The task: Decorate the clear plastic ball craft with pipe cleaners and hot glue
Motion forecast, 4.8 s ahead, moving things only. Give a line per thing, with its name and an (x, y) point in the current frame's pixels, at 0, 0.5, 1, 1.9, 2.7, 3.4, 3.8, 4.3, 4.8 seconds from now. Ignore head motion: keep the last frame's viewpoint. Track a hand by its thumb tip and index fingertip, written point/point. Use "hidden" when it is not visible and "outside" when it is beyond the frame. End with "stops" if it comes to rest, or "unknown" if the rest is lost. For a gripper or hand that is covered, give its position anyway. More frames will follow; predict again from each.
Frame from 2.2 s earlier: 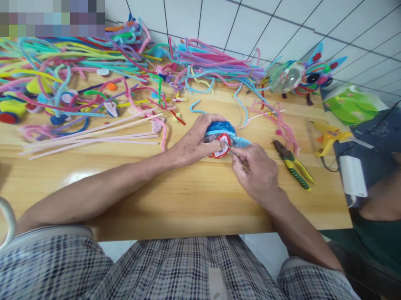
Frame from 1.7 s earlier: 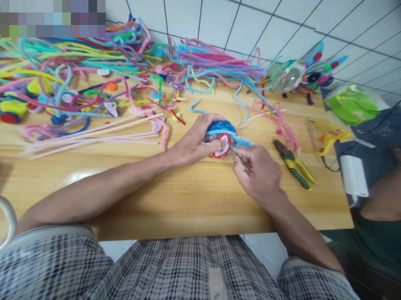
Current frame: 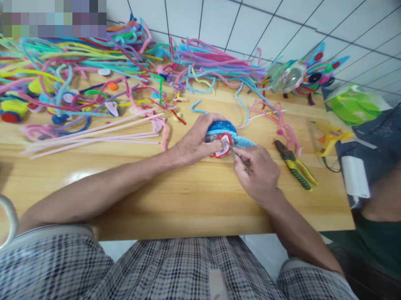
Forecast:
small metal scissors: (241, 158) (240, 158) (241, 159) (241, 162) (237, 158) (251, 142) (253, 141) (245, 149) (245, 149)
left hand: (224, 144)/(225, 122) (224, 144)/(225, 122) (225, 144)/(225, 122) (225, 142)/(223, 121) (223, 141)/(222, 121) (221, 142)/(217, 119) (222, 144)/(218, 120) (218, 138)/(218, 119) (218, 140)/(219, 120)
right hand: (236, 155)/(230, 152) (236, 155)/(229, 151) (236, 158)/(228, 152) (236, 158)/(229, 157) (232, 160)/(231, 159) (251, 138)/(251, 135) (248, 139)/(247, 133) (295, 132)/(294, 136) (307, 140)/(321, 149)

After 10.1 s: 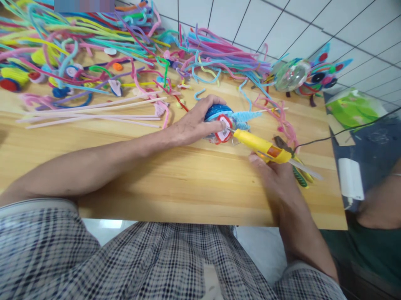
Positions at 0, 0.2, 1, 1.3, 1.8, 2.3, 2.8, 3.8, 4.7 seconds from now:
yellow hot glue gun: (264, 146) (264, 146) (266, 147) (263, 146) (264, 146) (268, 146) (265, 147) (269, 146) (279, 148)
right hand: (248, 156)/(247, 155) (248, 155)/(247, 154) (248, 157)/(249, 154) (248, 157)/(247, 155) (247, 157)/(248, 154) (249, 156)/(250, 154) (248, 157)/(249, 155) (250, 154)/(250, 153) (261, 155)/(263, 154)

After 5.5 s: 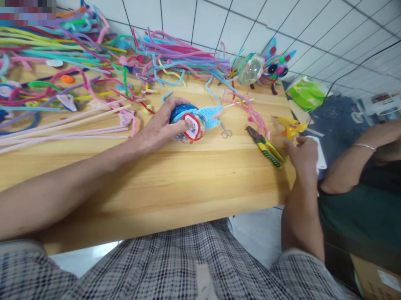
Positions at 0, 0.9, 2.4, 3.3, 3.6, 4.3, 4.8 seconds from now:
small metal scissors: (224, 130) (233, 128) (204, 139) stops
right hand: (282, 138)/(295, 141) (231, 131)/(237, 134) (206, 138)/(205, 136) (204, 140)/(204, 137) (204, 141)/(204, 137) (202, 143)/(204, 138) (202, 144)/(204, 139)

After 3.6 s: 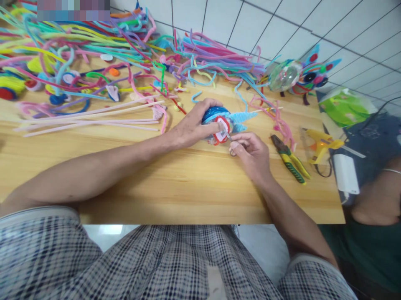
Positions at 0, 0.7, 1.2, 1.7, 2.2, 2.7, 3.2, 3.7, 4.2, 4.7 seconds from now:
clear plastic ball craft with blue ears and red glasses: (217, 124) (217, 125) (217, 125) (217, 124) (216, 124) (215, 124) (215, 124) (223, 128) (224, 131) (221, 125)
small metal scissors: (231, 142) (229, 142) (229, 144) (232, 146) (254, 141) (262, 140) stops
left hand: (220, 127)/(223, 108) (221, 128)/(222, 108) (220, 129)/(222, 108) (220, 127)/(221, 109) (220, 127)/(219, 109) (219, 127)/(219, 109) (219, 127)/(218, 109) (228, 138)/(222, 109) (227, 131)/(222, 114) (228, 142)/(220, 109)
right hand: (230, 144)/(230, 140) (227, 146)/(229, 141) (226, 146)/(228, 142) (230, 150)/(233, 146) (252, 143)/(255, 139) (260, 135)/(257, 139) (241, 141)/(246, 130) (235, 146)/(244, 134) (232, 144)/(233, 136) (234, 142)/(225, 145)

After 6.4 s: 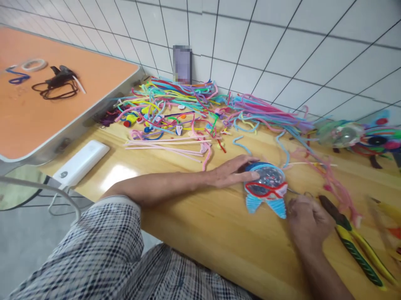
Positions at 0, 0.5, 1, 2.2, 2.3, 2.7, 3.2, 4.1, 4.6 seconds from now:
short pale pink pipe cleaner: (307, 163) (307, 163) (307, 163) (307, 163) (307, 163) (307, 163) (307, 163) (291, 158) (276, 169)
left hand: (264, 177)/(265, 162) (264, 180)/(266, 162) (266, 181)/(267, 165) (264, 180)/(265, 168) (263, 179)/(264, 168) (261, 175)/(264, 168) (262, 173)/(264, 165) (264, 165)/(266, 144) (272, 172)/(259, 175)

